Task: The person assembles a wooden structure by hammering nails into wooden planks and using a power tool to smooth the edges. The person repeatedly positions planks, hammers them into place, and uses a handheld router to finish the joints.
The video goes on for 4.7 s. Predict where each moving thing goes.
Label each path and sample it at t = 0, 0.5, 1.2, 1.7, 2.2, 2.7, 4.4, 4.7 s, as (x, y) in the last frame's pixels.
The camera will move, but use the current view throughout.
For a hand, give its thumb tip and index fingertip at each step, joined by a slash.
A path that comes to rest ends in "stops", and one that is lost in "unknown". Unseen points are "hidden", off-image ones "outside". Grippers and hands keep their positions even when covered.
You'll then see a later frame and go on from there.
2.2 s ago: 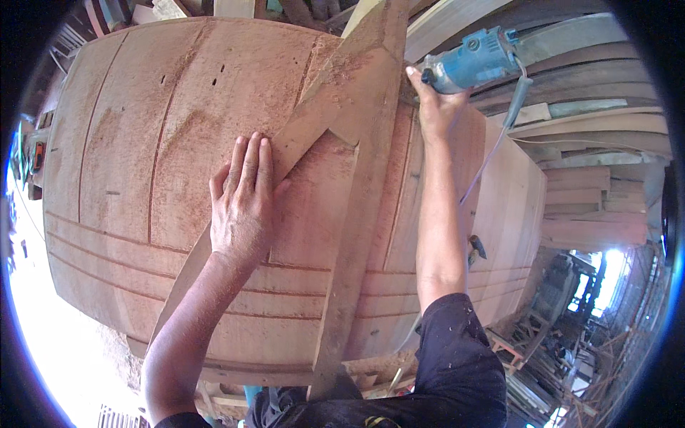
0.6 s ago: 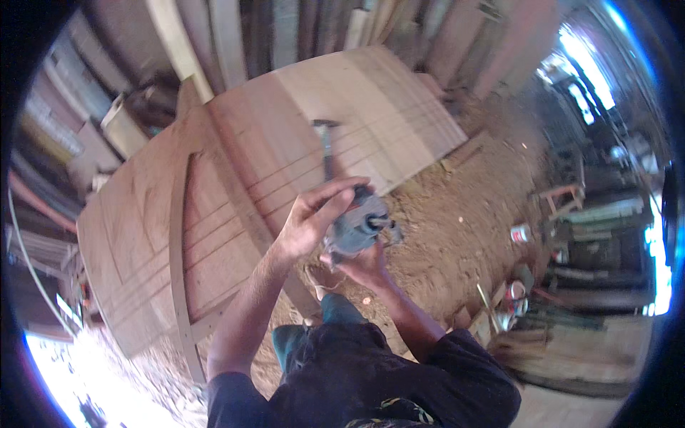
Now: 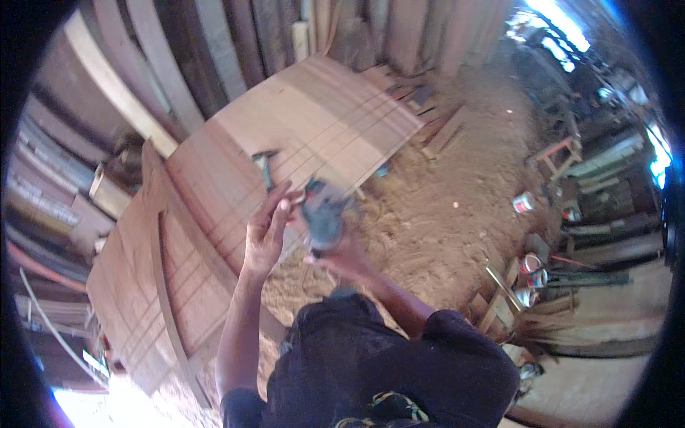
blue handheld router: (322, 217) (368, 108) (368, 111) (365, 116) stops
triangular wooden guide frame: (198, 235) (198, 235) (198, 235) (195, 239) (205, 235) (205, 238) (210, 312) (213, 318)
hammer with green and black handle: (265, 170) (265, 170) (265, 170) (265, 170) (265, 170) (265, 170) (247, 284) (240, 312)
left hand: (284, 204)/(286, 186) (236, 323)/(228, 320) (242, 333)/(224, 323) (260, 327)/(233, 304) (254, 316)/(237, 295) (254, 317)/(246, 300) (241, 383)/(257, 368) (242, 379)/(257, 364)
right hand: (304, 255)/(323, 215) (347, 133)/(354, 130) (354, 122)/(363, 123) (310, 227)/(313, 228) (268, 268)/(279, 275) (264, 266)/(266, 280) (274, 278)/(256, 271) (263, 303)/(241, 306)

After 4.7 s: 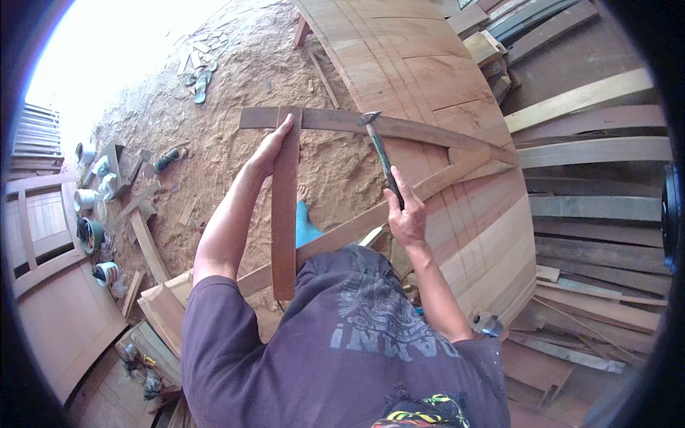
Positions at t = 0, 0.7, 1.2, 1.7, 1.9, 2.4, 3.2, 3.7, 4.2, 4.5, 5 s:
triangular wooden guide frame: (385, 126) (383, 125) (383, 130) (377, 129) (370, 129) (380, 132) (331, 175) (328, 176) (331, 175) (332, 174) (353, 136)
hammer with green and black handle: (384, 160) (356, 133) (400, 154) (396, 156) (391, 158) (407, 169) (422, 196) (413, 203) (405, 200) (405, 202) (465, 235)
left hand: (290, 116)/(299, 141) (293, 115)/(300, 138) (285, 121)/(292, 146) (281, 123)/(288, 147) (280, 124)/(287, 148) (265, 126)/(275, 148) (179, 196)/(196, 204) (186, 199)/(203, 207) (186, 199)/(203, 209) (184, 199)/(200, 209) (133, 160)/(164, 155)
right hand: (387, 192)/(394, 167) (369, 169)/(368, 142) (400, 185)/(409, 162) (399, 186)/(405, 163) (398, 187)/(402, 164) (406, 200)/(418, 180) (418, 225)/(430, 206) (416, 231)/(422, 209) (414, 230)/(419, 209) (410, 231)/(417, 210) (444, 252)/(442, 254)

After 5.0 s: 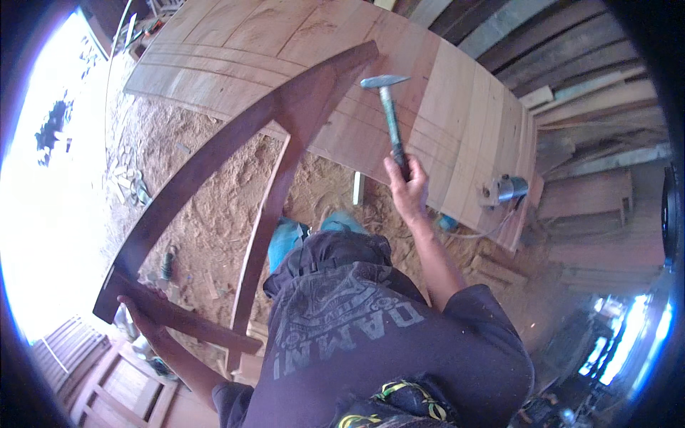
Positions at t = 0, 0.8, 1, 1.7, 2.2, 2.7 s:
triangular wooden guide frame: (219, 148) (378, 140) (384, 141) (381, 132) (367, 104) (369, 106)
hammer with green and black handle: (393, 128) (425, 259) (394, 247) (375, 235) (368, 190) (365, 181)
left hand: (120, 297)/(137, 275) (316, 209)/(338, 180) (324, 230)/(343, 200) (280, 123)/(276, 99) (274, 88)/(272, 68) (278, 89)/(277, 68)
right hand: (387, 161)/(391, 162) (403, 251)/(393, 244) (368, 252)/(365, 241) (340, 239)/(349, 243) (338, 194)/(344, 201) (338, 186)/(348, 193)

